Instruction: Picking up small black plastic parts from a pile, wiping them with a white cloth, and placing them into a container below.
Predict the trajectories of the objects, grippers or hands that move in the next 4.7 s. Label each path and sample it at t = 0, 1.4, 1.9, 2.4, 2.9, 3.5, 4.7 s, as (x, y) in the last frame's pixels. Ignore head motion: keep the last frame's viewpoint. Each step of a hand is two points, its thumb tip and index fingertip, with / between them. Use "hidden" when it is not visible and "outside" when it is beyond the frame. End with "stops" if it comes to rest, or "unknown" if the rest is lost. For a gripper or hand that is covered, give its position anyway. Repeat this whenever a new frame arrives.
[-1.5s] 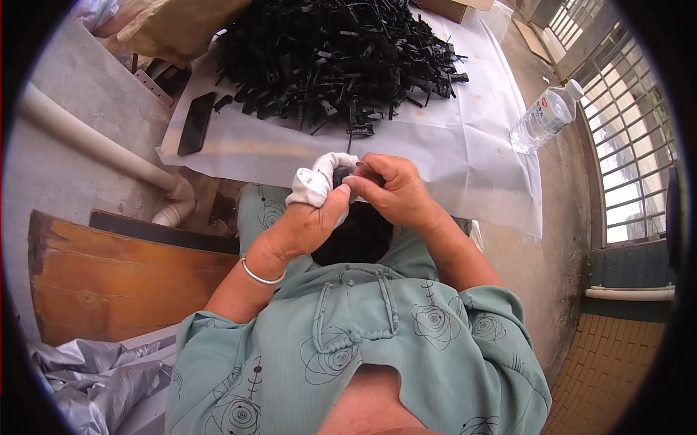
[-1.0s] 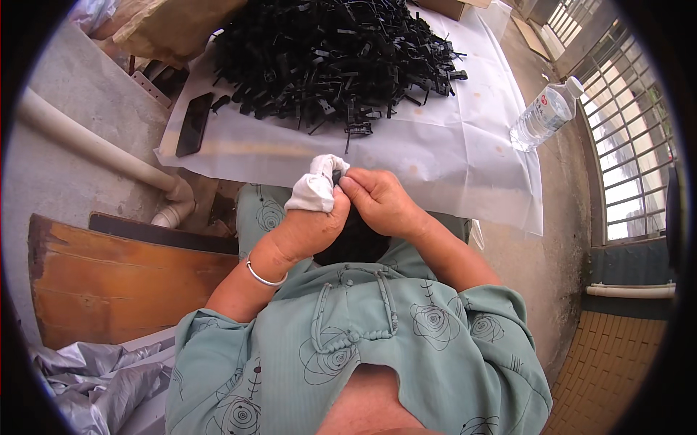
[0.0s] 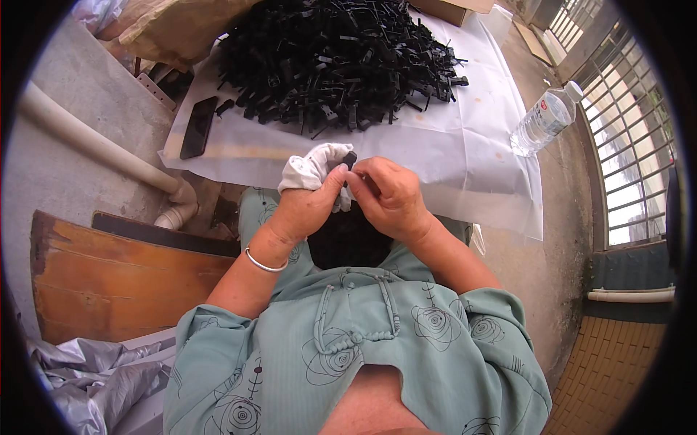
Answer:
small black plastic part: (348, 161) (338, 169) (339, 174) (337, 172) hidden hidden hidden
left hand: (341, 164)/(345, 152) (345, 180)/(340, 151) (341, 187)/(351, 159) (340, 183)/(345, 164) (339, 179)/(339, 149) (336, 158)/(356, 161) (345, 181)/(346, 158)
right hand: (348, 177)/(355, 170) (353, 170)/(354, 183) (350, 187)/(357, 185) (346, 178)/(352, 193) (351, 133)/(369, 136) (372, 179)/(355, 161) (351, 172)/(350, 187)

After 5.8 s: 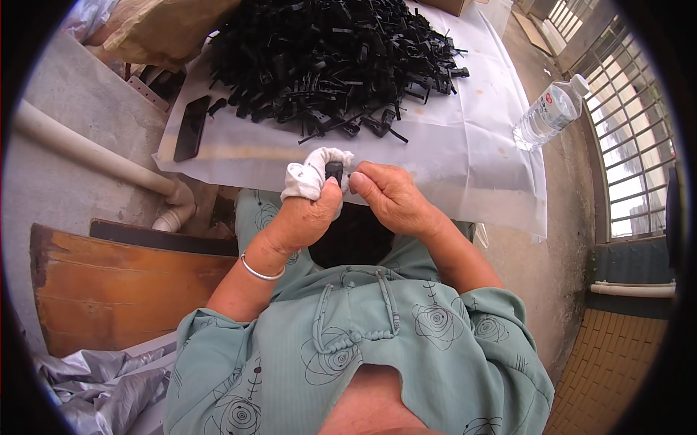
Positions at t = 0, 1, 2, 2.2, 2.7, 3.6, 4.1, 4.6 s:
small black plastic part: (388, 117) (389, 159) (344, 179) (340, 178) (335, 173) hidden hidden hidden
small black plastic part: (374, 126) (374, 126) (374, 126) (374, 126) (374, 126) (375, 127) (355, 189) (349, 174)
left hand: (337, 182)/(346, 161) (332, 167)/(342, 160) (344, 186)/(345, 164) (343, 184)/(341, 163) (335, 179)/(341, 153) (339, 180)/(343, 154) (345, 175)/(360, 172) (348, 187)/(350, 169)
right hand: (350, 177)/(359, 188) (382, 162)/(386, 158) (349, 177)/(351, 193) (345, 175)/(345, 191) (354, 187)/(352, 171) (376, 139)/(388, 129) (371, 192)/(362, 167) (355, 173)/(363, 183)

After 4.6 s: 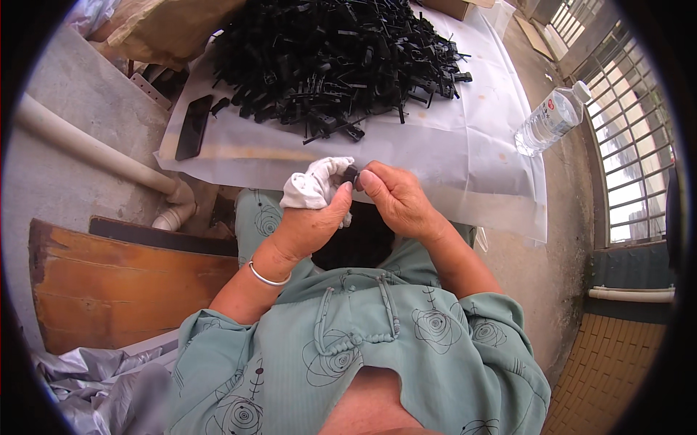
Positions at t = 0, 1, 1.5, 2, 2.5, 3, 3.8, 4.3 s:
small black plastic part: (351, 176) (336, 175) (336, 179) hidden hidden hidden hidden hidden
small black plastic part: (353, 133) (353, 133) (353, 133) (349, 154) (347, 177) (336, 178) (324, 169) (334, 182)
left hand: (350, 189)/(351, 172) (341, 185)/(349, 166) (328, 188)/(328, 158) (318, 170)/(334, 168) (345, 187)/(346, 163) (339, 186)/(338, 165) (329, 175)/(334, 150) (338, 191)/(344, 174)
right hand: (357, 175)/(365, 185) (352, 181)/(359, 184) (336, 150)/(345, 153) (362, 161)/(358, 141) (346, 171)/(360, 170) (341, 175)/(350, 187) (361, 195)/(362, 189) (345, 187)/(352, 193)

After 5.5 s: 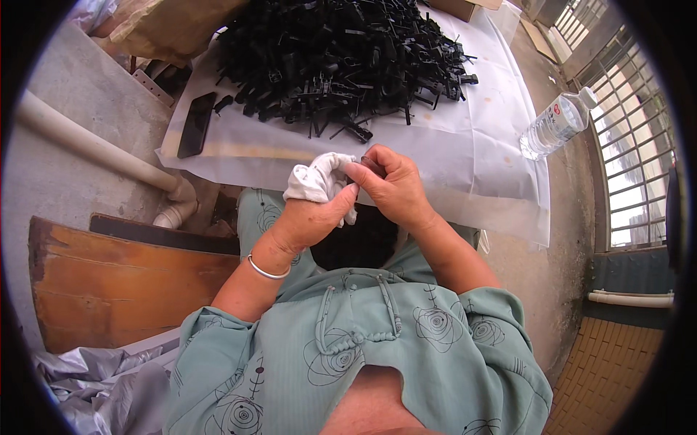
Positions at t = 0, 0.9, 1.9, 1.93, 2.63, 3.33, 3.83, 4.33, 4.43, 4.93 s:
small black plastic part: (351, 177) (326, 161) (340, 184) (341, 190) hidden hidden hidden hidden hidden hidden
small black plastic part: (359, 133) (359, 133) (359, 133) (359, 133) (370, 189) (350, 174) (344, 174) (341, 175) (343, 175) (336, 181)
left hand: (352, 185)/(354, 164) (333, 169)/(332, 146) (340, 190)/(343, 165) (341, 189)/(343, 162) (357, 204)/(364, 182) (351, 185)/(353, 168) (347, 186)/(342, 162) (343, 187)/(351, 164) (348, 183)/(356, 160) (343, 193)/(346, 173)
right hand: (351, 167)/(362, 170) (360, 186)/(361, 179) (351, 174)/(361, 180) (355, 167)/(366, 171) (374, 195)/(380, 187) (354, 168)/(367, 171) (350, 172)/(348, 192) (356, 189)/(360, 190) (352, 184)/(357, 188) (344, 180)/(352, 193)

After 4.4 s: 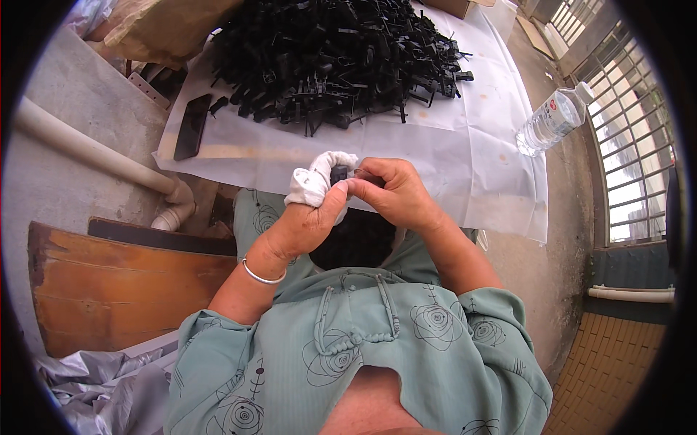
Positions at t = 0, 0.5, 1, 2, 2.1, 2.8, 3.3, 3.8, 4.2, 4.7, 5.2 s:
small black plastic part: hidden hidden (354, 141) (345, 175) (343, 178) (341, 176) (334, 176) (327, 188) hidden hidden hidden
small black plastic part: hidden hidden hidden hidden hidden hidden hidden hidden (360, 129) (341, 161) (339, 170)
left hand: (343, 182)/(351, 159) (339, 192)/(342, 172) (319, 171)/(328, 167) (348, 182)/(346, 160) (348, 185)/(346, 164) (343, 185)/(355, 166) (343, 189)/(348, 168) (337, 196)/(338, 162) (324, 167)/(328, 157) (341, 165)/(338, 147) (342, 179)/(340, 158)
right hand: (348, 183)/(353, 187) (340, 180)/(348, 192) (362, 148)/(366, 138) (351, 177)/(359, 189) (348, 177)/(352, 189) (347, 178)/(352, 173) (346, 178)/(356, 182) (340, 165)/(358, 169) (363, 135)/(372, 133) (338, 197)/(344, 191) (344, 172)/(351, 182)

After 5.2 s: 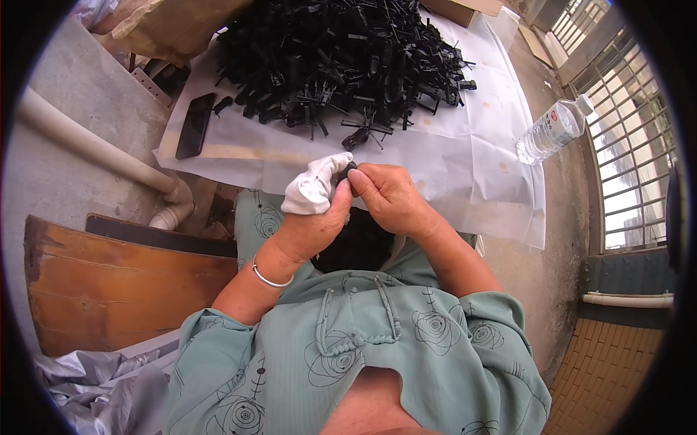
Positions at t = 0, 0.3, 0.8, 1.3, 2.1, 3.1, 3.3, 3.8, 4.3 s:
small black plastic part: (355, 139) (355, 139) (355, 139) (355, 139) (351, 154) (345, 180) (342, 182) (336, 176) (338, 183)
left hand: (348, 182)/(346, 161) (339, 185)/(340, 164) (336, 176)/(341, 155) (343, 192)/(349, 173) (328, 169)/(341, 170) (346, 188)/(347, 170) stops
right hand: (351, 175)/(356, 186) (343, 173)/(341, 190) (362, 186)/(365, 179) (345, 184)/(355, 194) (366, 165)/(369, 165) (350, 185)/(355, 195) (348, 182)/(352, 194) (359, 191)/(360, 182) (346, 186)/(355, 194)

